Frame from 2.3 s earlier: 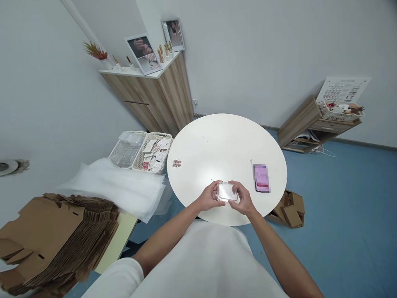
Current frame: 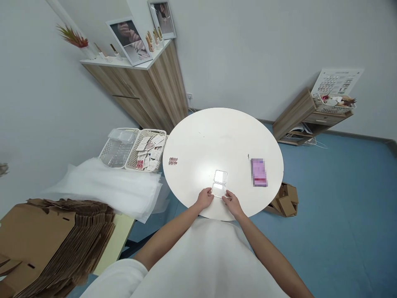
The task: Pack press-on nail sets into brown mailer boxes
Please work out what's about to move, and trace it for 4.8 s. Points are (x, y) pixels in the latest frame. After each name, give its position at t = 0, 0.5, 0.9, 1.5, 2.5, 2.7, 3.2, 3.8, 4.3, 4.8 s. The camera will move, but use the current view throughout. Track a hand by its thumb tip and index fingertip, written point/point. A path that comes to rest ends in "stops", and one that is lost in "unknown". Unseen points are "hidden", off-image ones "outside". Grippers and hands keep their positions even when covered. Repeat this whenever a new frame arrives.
card of pink press-on nails: (173, 161) (173, 161) (173, 161) (173, 161) (175, 163) (176, 162) (180, 167) (215, 191) (221, 187) (221, 186)
left hand: (213, 197)/(213, 190) (215, 196)/(215, 187) (214, 198)/(213, 188) (180, 191)/(182, 186) (170, 165)/(173, 159) (169, 165)/(174, 159) (176, 170)/(179, 160) (210, 196)/(213, 183) (216, 193)/(218, 181) (216, 193)/(218, 180)
right hand: (224, 197)/(225, 191) (225, 194)/(225, 188) (227, 196)/(227, 189) (204, 195)/(203, 188) (179, 168)/(181, 158) (179, 168)/(180, 158) (184, 173)/(186, 161) (220, 198)/(221, 184) (226, 194)/(226, 182) (226, 194)/(226, 182)

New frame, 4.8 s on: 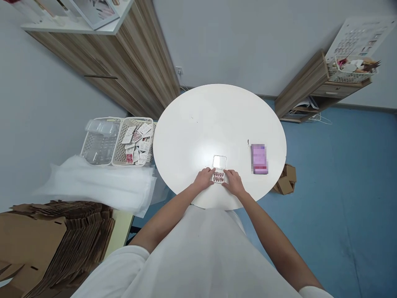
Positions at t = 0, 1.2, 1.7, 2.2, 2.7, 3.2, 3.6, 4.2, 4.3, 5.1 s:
clear plastic hinged case: (219, 169) (220, 175) (225, 179) (226, 182) (225, 182) (225, 181) (223, 180) (199, 176) (190, 174) (165, 154)
card of pink press-on nails: (218, 176) (219, 182) (224, 186) (226, 186) (225, 183) (225, 181) (223, 182) (199, 177) (191, 175) (165, 155)
left hand: (213, 183)/(216, 170) (212, 183)/(212, 179) (217, 189)/(216, 184) (218, 187)/(218, 182) (218, 187)/(217, 181) (220, 187)/(220, 189) (218, 187)/(217, 193) (192, 182)/(191, 176) (183, 181)/(182, 171) (160, 157)/(159, 151)
right hand: (224, 184)/(224, 171) (228, 187)/(228, 177) (235, 177)/(231, 170) (237, 178)/(234, 174) (236, 181)/(232, 172) (232, 186)/(232, 181) (229, 187)/(232, 175) (203, 186)/(203, 174) (194, 185)/(195, 170) (165, 161)/(172, 149)

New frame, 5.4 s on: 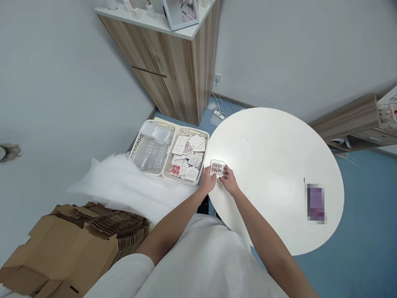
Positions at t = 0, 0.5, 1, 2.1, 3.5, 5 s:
white foam wrap sheet: hidden hidden hidden (172, 210) (213, 200) (270, 209)
left hand: (215, 174)/(212, 166) (216, 173)/(212, 165) (210, 200)/(204, 191) (152, 208)/(157, 202) (204, 208)/(202, 200) (271, 208)/(267, 198)
right hand: (220, 177)/(225, 165) (218, 177)/(225, 164) (221, 193)/(223, 180) (152, 210)/(153, 204) (225, 211)/(223, 198) (304, 222)/(297, 209)

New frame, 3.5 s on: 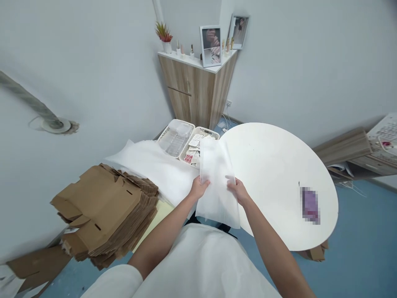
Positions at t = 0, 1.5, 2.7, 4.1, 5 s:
clear plastic hinged case: (223, 159) (223, 159) (223, 159) (226, 159) (271, 206)
card of pink press-on nails: (223, 159) (223, 159) (223, 159) (225, 159) (268, 207)
white foam wrap sheet: (218, 182) (267, 200) (263, 195) (260, 193) (260, 193)
left hand: (211, 181)/(209, 178) (266, 192)/(264, 186) (249, 210)/(250, 194) (221, 170)/(219, 161) (253, 214)/(256, 204)
right hand: (228, 184)/(227, 177) (295, 208)/(291, 202) (275, 216)/(278, 204) (228, 171)/(229, 163) (269, 223)/(264, 211)

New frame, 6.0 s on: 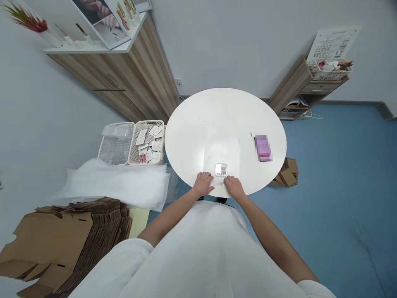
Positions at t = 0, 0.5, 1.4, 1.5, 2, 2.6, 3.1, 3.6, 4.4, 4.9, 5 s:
left hand: (214, 188)/(215, 181) (212, 182)/(216, 183) (213, 177)/(215, 176) (212, 177)/(214, 175) (214, 179)/(217, 179) (216, 188)/(217, 183) (217, 177)/(217, 174) (211, 169)/(210, 170) (216, 186)/(220, 173) (213, 171)/(212, 169) (211, 169)/(210, 168)
right hand: (228, 183)/(225, 184) (226, 182)/(226, 184) (229, 177)/(229, 181) (229, 177)/(229, 178) (224, 184)/(222, 181) (222, 189)/(221, 183) (224, 174)/(225, 174) (230, 169)/(228, 169) (223, 186)/(222, 176) (219, 170)/(221, 172) (221, 167)/(223, 167)

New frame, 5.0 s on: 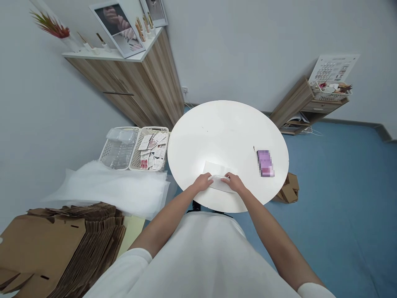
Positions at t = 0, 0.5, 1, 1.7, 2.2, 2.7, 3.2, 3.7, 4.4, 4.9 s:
left hand: (212, 181)/(211, 179) (206, 178)/(206, 175) (218, 193)/(223, 183) (222, 199)/(228, 186) (222, 202)/(228, 189) (213, 192)/(210, 181) (207, 183)/(200, 182) (214, 188)/(213, 188) (215, 190)/(217, 186) (215, 188)/(217, 181)
right hand: (222, 180)/(224, 180) (231, 178)/(231, 178) (234, 185)/(243, 179) (234, 186)/(235, 185) (229, 187)/(226, 184) (225, 191)/(225, 179) (222, 190)/(220, 178) (217, 191)/(217, 179) (220, 183)/(219, 180) (222, 190)/(217, 179)

